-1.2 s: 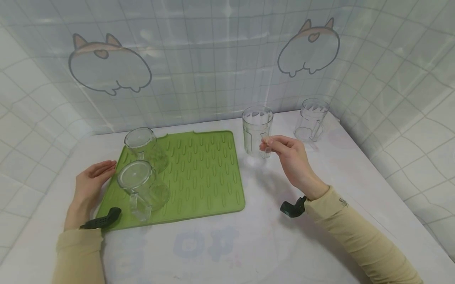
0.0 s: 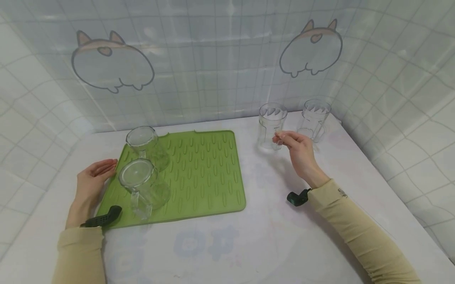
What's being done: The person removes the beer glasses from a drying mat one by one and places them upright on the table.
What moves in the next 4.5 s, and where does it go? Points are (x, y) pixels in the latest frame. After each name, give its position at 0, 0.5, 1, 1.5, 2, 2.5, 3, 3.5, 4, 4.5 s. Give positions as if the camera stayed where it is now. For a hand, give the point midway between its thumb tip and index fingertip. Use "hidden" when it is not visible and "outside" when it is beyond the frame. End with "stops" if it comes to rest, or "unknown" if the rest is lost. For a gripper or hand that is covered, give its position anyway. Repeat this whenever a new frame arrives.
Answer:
clear glass beer mug: (271, 127) (274, 127) (277, 126) (279, 126) (281, 126) (284, 125) stops
right hand: (273, 134) (276, 133) (278, 133) (281, 132) (283, 131) (286, 129) (287, 129) (287, 129) (288, 128) (295, 127)

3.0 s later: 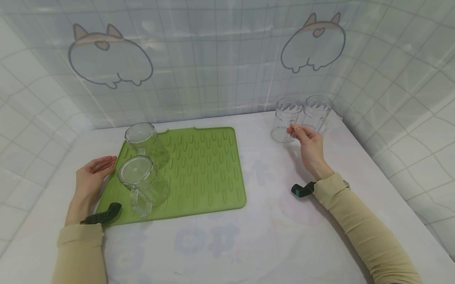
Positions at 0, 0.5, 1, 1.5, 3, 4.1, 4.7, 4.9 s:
right hand: (288, 126) (289, 126) (290, 125) (296, 124) (267, 134) (236, 152) (220, 163) (212, 167)

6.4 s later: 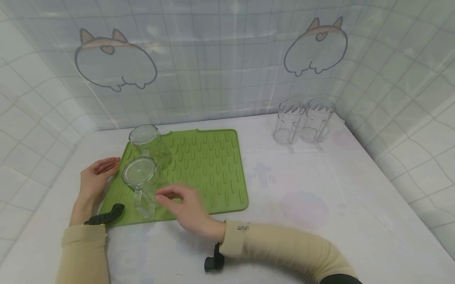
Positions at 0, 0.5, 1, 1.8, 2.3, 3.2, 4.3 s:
right hand: (147, 197) (136, 203) (129, 206) stops

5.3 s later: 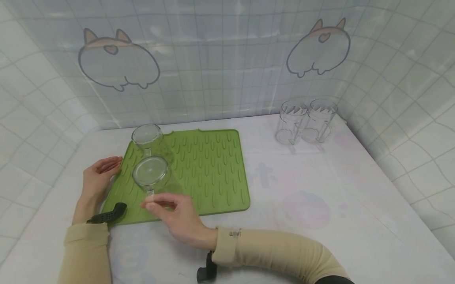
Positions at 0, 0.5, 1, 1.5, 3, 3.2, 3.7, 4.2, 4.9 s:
clear glass beer mug: (155, 181) (165, 177) (178, 171) (189, 167) (230, 156) (233, 155) (239, 154) stops
right hand: (136, 206) (147, 200) (161, 192) (174, 187) (215, 174) (219, 174) (226, 175) (228, 175) (230, 176)

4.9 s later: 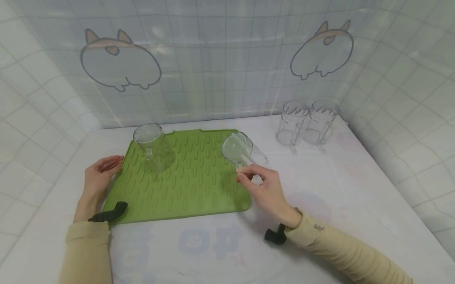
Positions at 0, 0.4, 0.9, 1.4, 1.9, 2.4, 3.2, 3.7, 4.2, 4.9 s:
left hand: (112, 161) (112, 162) (112, 162) (110, 162) (102, 148) (106, 129) (173, 140) (193, 148) (207, 155) (214, 157)

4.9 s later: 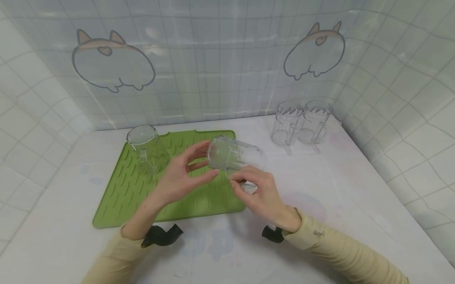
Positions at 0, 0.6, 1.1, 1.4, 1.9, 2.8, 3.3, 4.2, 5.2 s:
clear glass beer mug: (235, 155) (234, 160) (232, 162) (231, 162) (230, 163) (224, 159) (218, 155) (211, 149) (208, 146)
left hand: (207, 158) (208, 161) (209, 162) (209, 162) (209, 163) (199, 157) (191, 153) (183, 148) (177, 145)
right hand: (224, 184) (221, 189) (219, 193) (219, 193) unknown

